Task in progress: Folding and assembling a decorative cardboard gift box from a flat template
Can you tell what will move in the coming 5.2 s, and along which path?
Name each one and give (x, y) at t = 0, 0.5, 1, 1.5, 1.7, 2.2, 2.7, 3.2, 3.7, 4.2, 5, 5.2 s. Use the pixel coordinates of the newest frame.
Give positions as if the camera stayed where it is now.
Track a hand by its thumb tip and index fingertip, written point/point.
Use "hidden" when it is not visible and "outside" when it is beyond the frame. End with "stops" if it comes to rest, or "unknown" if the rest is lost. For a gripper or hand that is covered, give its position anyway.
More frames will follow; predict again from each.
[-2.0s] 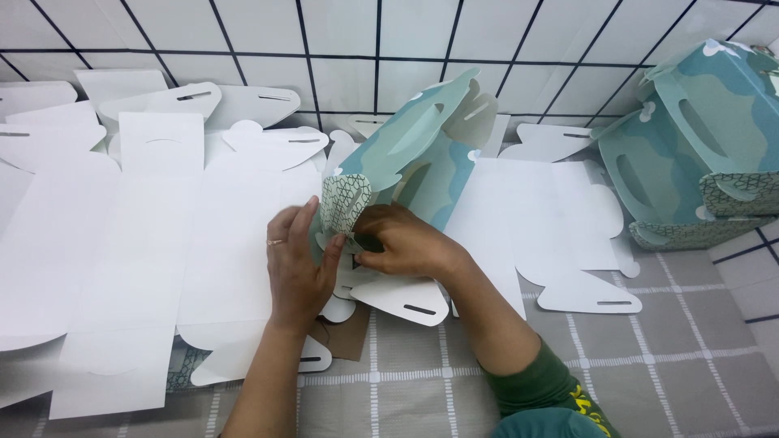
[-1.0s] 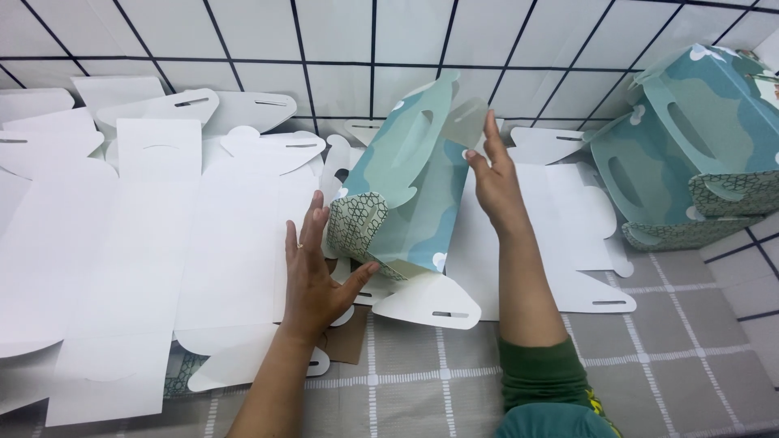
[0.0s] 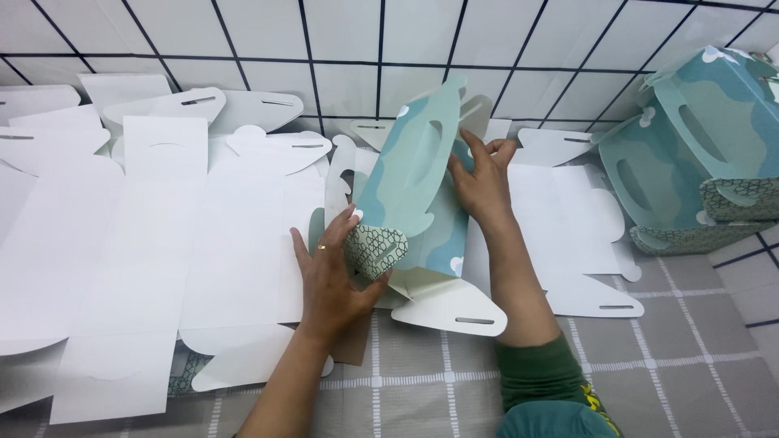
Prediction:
teal cardboard gift box with handle: (414, 204) (418, 208) (416, 196) (419, 201) (415, 205) (401, 196) (385, 179) (388, 179) (385, 174) (392, 181) (401, 185) (400, 183)
left hand: (394, 272)/(356, 219) (398, 274)/(355, 218) (399, 275)/(349, 216) (392, 269)/(343, 225) (388, 272)/(340, 229) (405, 303)/(358, 221) (382, 262)/(374, 241) (387, 261)/(378, 238) (383, 256)/(379, 224) (394, 268)/(375, 229) (390, 268)/(376, 253) (389, 259)/(381, 260)
right hand: (448, 155)/(463, 136) (460, 149)/(475, 140) (504, 128)/(491, 138) (501, 137)/(477, 135) (497, 143)/(475, 145) (443, 154)/(447, 135) (435, 168)/(420, 150) (441, 269)/(452, 224) (434, 281)/(455, 269) (422, 266)/(422, 233) (431, 285)/(423, 246) (427, 288)/(418, 241)

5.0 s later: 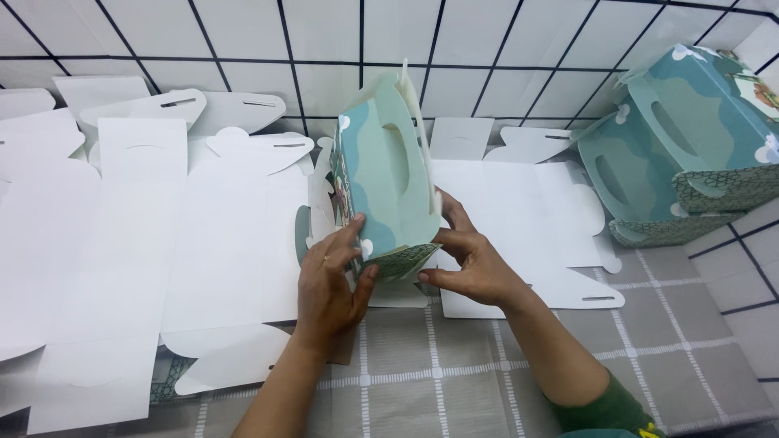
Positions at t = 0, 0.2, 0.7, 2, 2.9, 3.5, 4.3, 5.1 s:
teal cardboard gift box with handle: (385, 183) (383, 181) (383, 177) (365, 171) (374, 166) (388, 172) (383, 184) (386, 191)
left hand: (375, 265)/(361, 251) (375, 257)/(366, 258) (373, 255)/(371, 252) (364, 235)/(354, 239) (343, 257)/(333, 210) (369, 283)/(349, 248) (364, 265)/(356, 261) (361, 272)/(361, 272)
right hand: (416, 282)/(407, 243) (412, 284)/(402, 238) (405, 280)/(401, 247) (386, 262)/(401, 237) (392, 248)/(419, 225) (443, 224)/(449, 209) (381, 279)/(397, 254) (395, 251)/(421, 269)

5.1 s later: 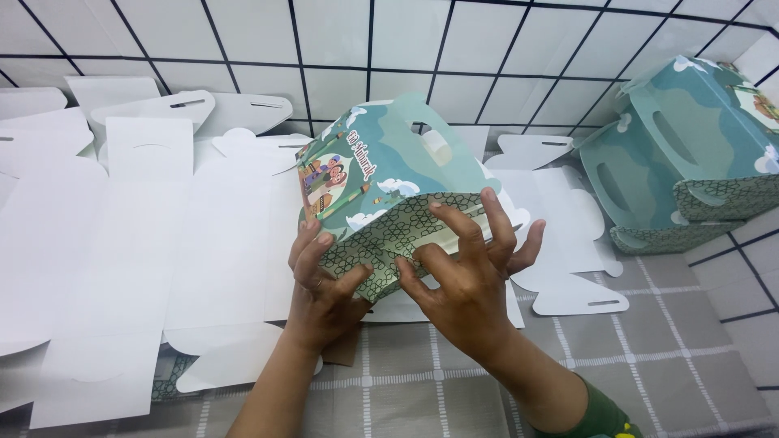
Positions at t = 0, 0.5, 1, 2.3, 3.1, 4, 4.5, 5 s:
teal cardboard gift box with handle: (392, 192) (397, 193) (394, 189) (401, 209) (370, 214) (390, 206) (398, 205) (406, 213)
left hand: (365, 272)/(365, 272) (355, 271)/(373, 277) (373, 263)/(366, 261) (362, 288)/(362, 262) (303, 245)/(282, 218) (350, 289)/(349, 227) (354, 299)/(367, 233) (377, 276)/(374, 237)
right hand: (400, 251)/(425, 270) (398, 245)/(420, 258) (386, 253)/(403, 238) (472, 256)/(463, 199) (433, 241)/(420, 211) (424, 227)/(398, 206) (446, 209)/(383, 199) (428, 218)/(372, 208)

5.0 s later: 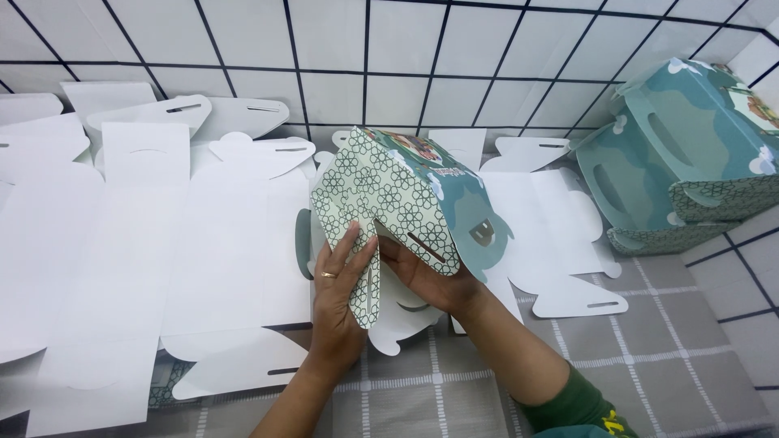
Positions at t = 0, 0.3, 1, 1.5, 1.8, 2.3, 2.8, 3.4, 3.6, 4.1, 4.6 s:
teal cardboard gift box with handle: (404, 217) (411, 219) (415, 226) (416, 227) (417, 229) (426, 234) (374, 216) (361, 209) (358, 206) (347, 204) (325, 194)
left hand: (376, 279)/(372, 241) (367, 276)/(355, 235) (366, 275)/(372, 257) (352, 276)/(368, 266) (346, 279)/(362, 266) (343, 276)/(361, 262) (305, 260)/(300, 226) (352, 283)/(284, 215) (348, 291)/(284, 210) (287, 277)/(262, 223) (242, 264)/(201, 212)
right hand: (426, 221)/(370, 212) (437, 220)/(401, 214) (433, 247)/(405, 240) (428, 262)/(405, 254) (424, 266)/(403, 258) (360, 276)/(344, 262) (350, 294)/(342, 277) (457, 177)/(446, 168) (444, 183)/(430, 173) (449, 199)/(441, 185) (432, 225)/(436, 164)

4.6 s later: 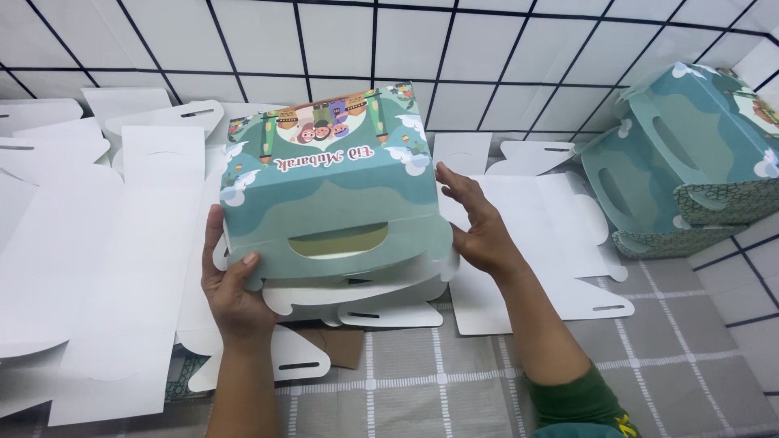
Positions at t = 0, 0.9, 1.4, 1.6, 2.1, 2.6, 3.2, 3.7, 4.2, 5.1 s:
teal cardboard gift box with handle: (331, 195) (376, 212) (374, 217) (365, 208) (370, 190) (353, 188) (367, 217) (390, 246) (407, 261) (416, 282)
left hand: (251, 261)/(212, 211) (306, 259)/(290, 214) (358, 285)/(297, 228) (368, 277)/(295, 220) (363, 264)/(331, 220) (334, 254)/(306, 227) (353, 294)/(258, 220) (332, 274)/(276, 205) (350, 305)/(316, 220) (342, 289)/(330, 242)
right hand: (436, 226)/(440, 166) (448, 199)/(454, 167) (466, 181)/(448, 163) (423, 199)/(447, 167) (401, 253)/(403, 176) (385, 276)/(380, 212) (422, 222)/(432, 191) (464, 219)/(462, 200) (433, 243)/(420, 226) (395, 269)/(379, 252)

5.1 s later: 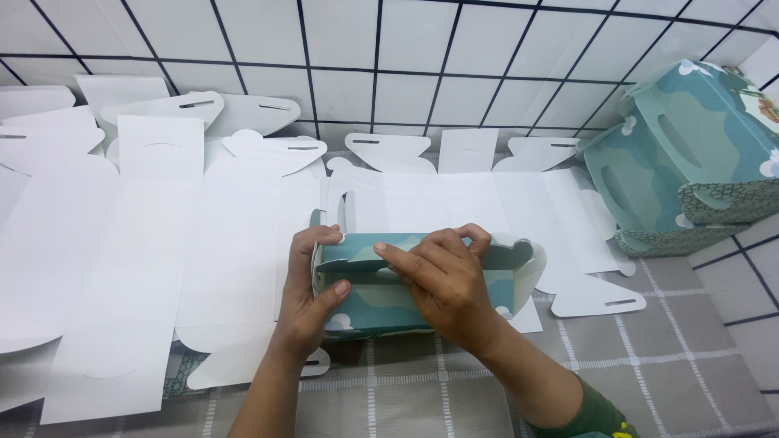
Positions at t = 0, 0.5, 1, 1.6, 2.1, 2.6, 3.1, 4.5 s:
teal cardboard gift box with handle: (420, 280) (422, 280) (428, 278) (428, 280) (417, 258) (461, 208) (439, 251) (462, 292)
left hand: (345, 287)/(332, 238) (355, 288)/(346, 245) (313, 284)/(332, 235) (355, 269)/(355, 262) (304, 261)/(302, 241) (400, 334)/(378, 260) (403, 328)/(359, 234) (356, 280)/(363, 253)
right hand: (399, 266)/(383, 249) (392, 265)/(369, 255) (407, 256)/(384, 245) (395, 265)/(376, 259) (457, 228)/(456, 213) (503, 198)/(534, 145) (459, 230)/(482, 176) (422, 264)/(419, 255)

